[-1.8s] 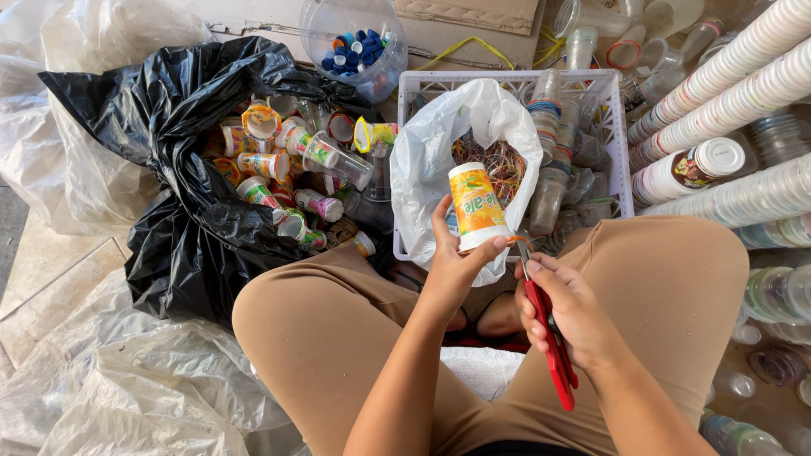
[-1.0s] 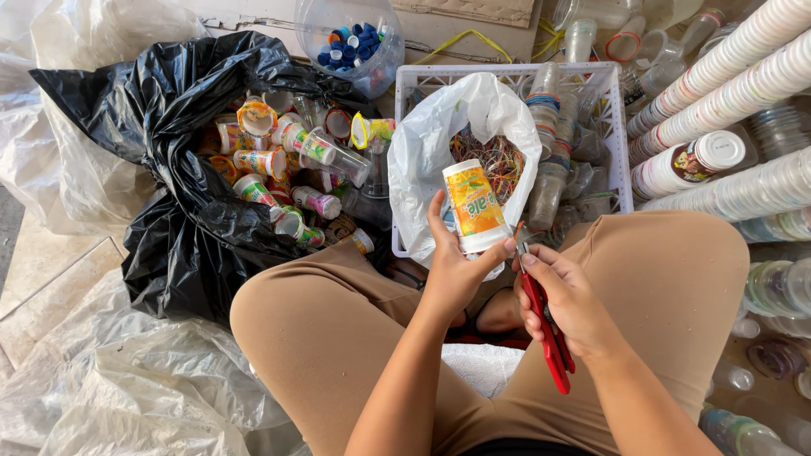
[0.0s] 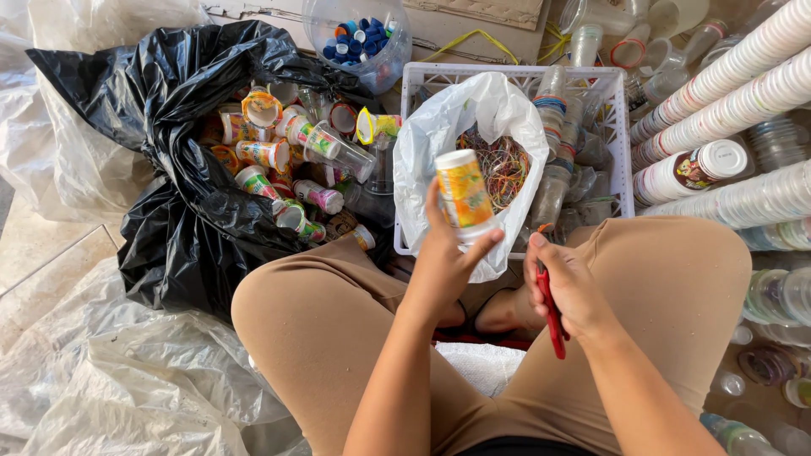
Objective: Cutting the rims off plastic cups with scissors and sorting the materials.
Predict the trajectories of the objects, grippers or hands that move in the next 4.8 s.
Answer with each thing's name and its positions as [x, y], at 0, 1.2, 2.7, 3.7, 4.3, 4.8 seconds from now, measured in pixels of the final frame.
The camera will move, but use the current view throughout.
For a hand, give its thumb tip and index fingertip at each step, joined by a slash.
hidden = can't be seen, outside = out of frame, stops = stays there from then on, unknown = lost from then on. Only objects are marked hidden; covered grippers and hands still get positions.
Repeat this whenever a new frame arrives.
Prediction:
orange and yellow printed plastic cup: [465, 194] [468, 199] [490, 219] [471, 215] [460, 223] [464, 222]
red-handled cutter: [549, 301] [549, 241] [584, 264] [540, 269] [528, 266] [531, 261]
left hand: [506, 227]/[433, 172] [424, 190]/[487, 185] [483, 229]/[487, 204] [459, 240]/[481, 196] [451, 213]/[463, 201] [452, 212]/[468, 200]
right hand: [538, 231]/[535, 278] [533, 199]/[527, 191] [563, 238]/[563, 229] [524, 264]/[519, 265] [515, 262]/[509, 260] [517, 258]/[514, 255]

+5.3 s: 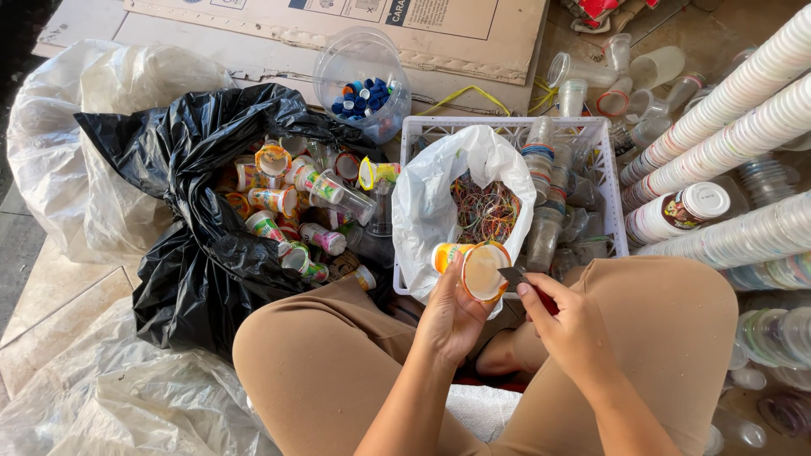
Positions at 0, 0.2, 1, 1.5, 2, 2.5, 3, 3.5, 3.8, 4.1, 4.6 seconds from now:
orange and yellow printed plastic cup: [471, 266] [473, 265] [477, 268] [471, 265] [469, 262] [462, 262] [465, 262] [456, 258] stops
red-handled cutter: [537, 294] [545, 296] [540, 296] [545, 296] [539, 296] [528, 303] [522, 300] [520, 305] [521, 323] [520, 329] [521, 333]
left hand: [454, 257]/[473, 252] [453, 257]/[472, 252] [459, 256]/[464, 259] [455, 250]/[462, 254] [453, 249]/[462, 251] [448, 251]/[453, 250] [449, 251]/[453, 252] [441, 249]/[446, 251] [444, 252]/[447, 252] [442, 255]/[440, 255] [446, 256]/[440, 254]
right hand: [524, 293]/[524, 284] [531, 295]/[530, 287] [529, 294]/[520, 297] [534, 289]/[523, 294] [529, 289]/[520, 293] [520, 297]/[513, 297] [511, 295]/[502, 293] [508, 297]/[499, 293] [510, 297]/[500, 292] [507, 299]/[497, 296] [506, 300]/[495, 297]

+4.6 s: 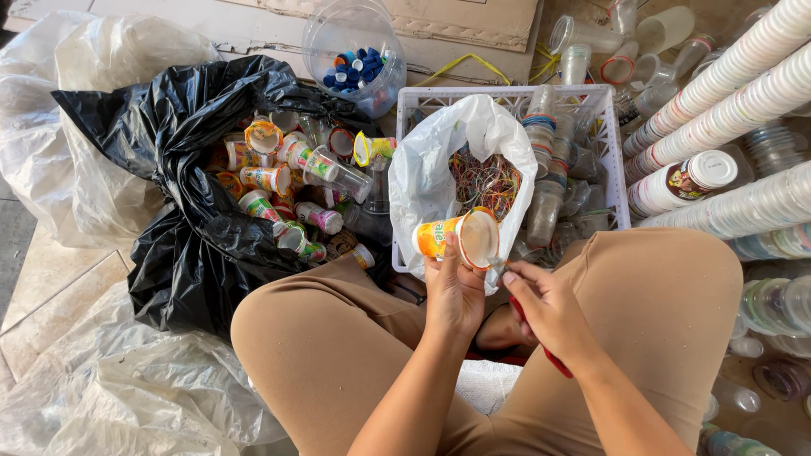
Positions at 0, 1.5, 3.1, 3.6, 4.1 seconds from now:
orange and yellow printed plastic cup: [457, 238] [539, 237] hidden hidden hidden
red-handled cutter: [526, 312] [558, 264] hidden outside [616, 249]
left hand: [448, 235]/[442, 232] [520, 279]/[506, 220] unknown
right hand: [511, 279]/[499, 276] [511, 279]/[531, 226] unknown

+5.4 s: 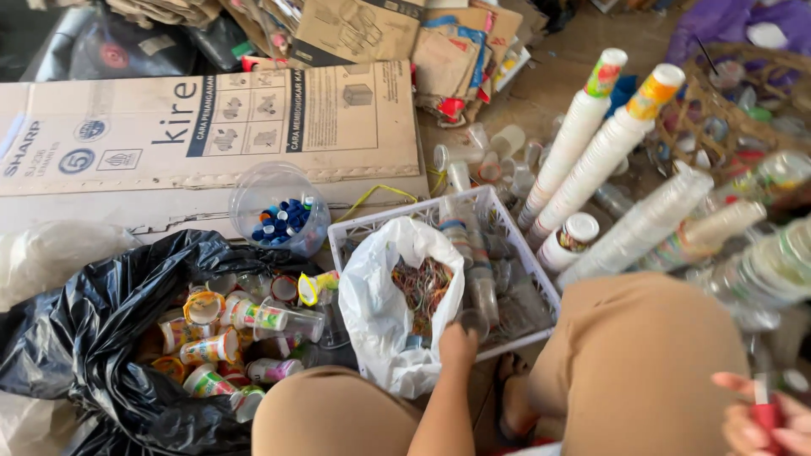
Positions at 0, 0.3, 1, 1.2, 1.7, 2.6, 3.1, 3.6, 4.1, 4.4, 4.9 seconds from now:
red-handled cutter: [767, 418] [756, 405] [727, 368] [717, 356] [554, 271] [511, 285] [528, 319] [529, 325] [512, 340] [506, 349] [525, 352]
clear plastic cup: [473, 323] [493, 311] [456, 278] [484, 268] [490, 284] [449, 314] [416, 307] [402, 310] [402, 307] [390, 314] [398, 315]
left hand: [471, 334]/[461, 333] [473, 327]/[468, 329] [449, 299]/[451, 292] [447, 298]/[465, 287] [497, 337]/[457, 288] [426, 311]/[467, 305] [387, 311]/[424, 291] [375, 327]/[397, 287] [383, 319]/[411, 286] [378, 329]/[383, 286] [401, 336]/[386, 286]
right hand: [777, 428]/[722, 379] [462, 320]/[464, 317] unknown

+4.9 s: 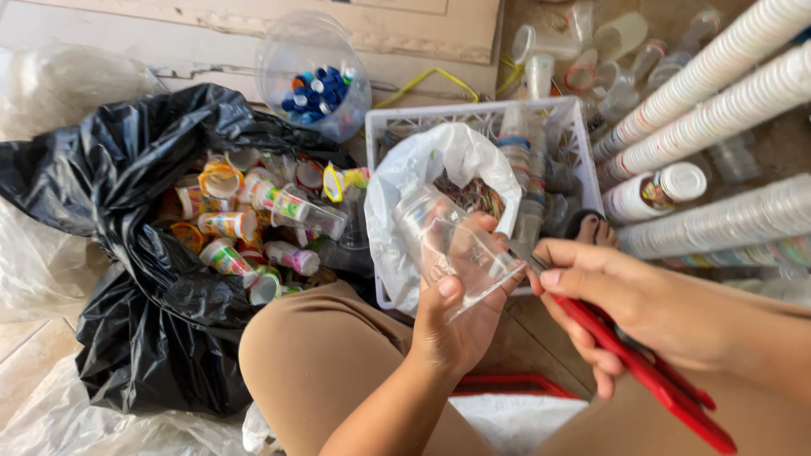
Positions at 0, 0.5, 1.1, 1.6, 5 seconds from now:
clear plastic cup: [454, 251] [452, 256] [452, 273] [433, 264] [457, 220]
left hand: [454, 287]/[444, 203] [452, 288]/[440, 208] [476, 308]/[420, 214] [453, 299]/[406, 206] [449, 238]/[458, 191]

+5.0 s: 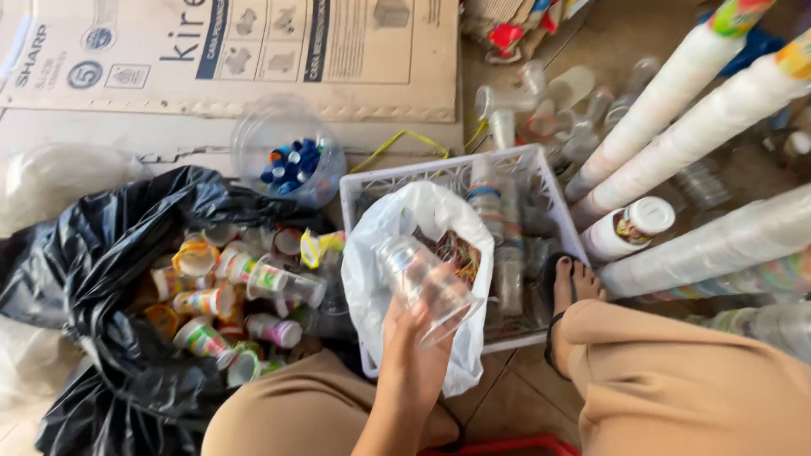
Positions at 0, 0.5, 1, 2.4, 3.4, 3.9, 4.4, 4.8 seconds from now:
red-handled cutter: hidden hidden hidden [566, 371] [556, 353] [561, 347] [556, 344] [552, 345]
clear plastic cup: [427, 288] [426, 290] [430, 293] [404, 307] [404, 301] [399, 304] [400, 312] [392, 307]
left hand: [420, 310]/[426, 258] [418, 311]/[423, 265] [422, 313]/[427, 269] [418, 335]/[383, 275] [431, 331]/[381, 270] [425, 337]/[369, 269] [443, 348]/[350, 270] [430, 344]/[362, 273]

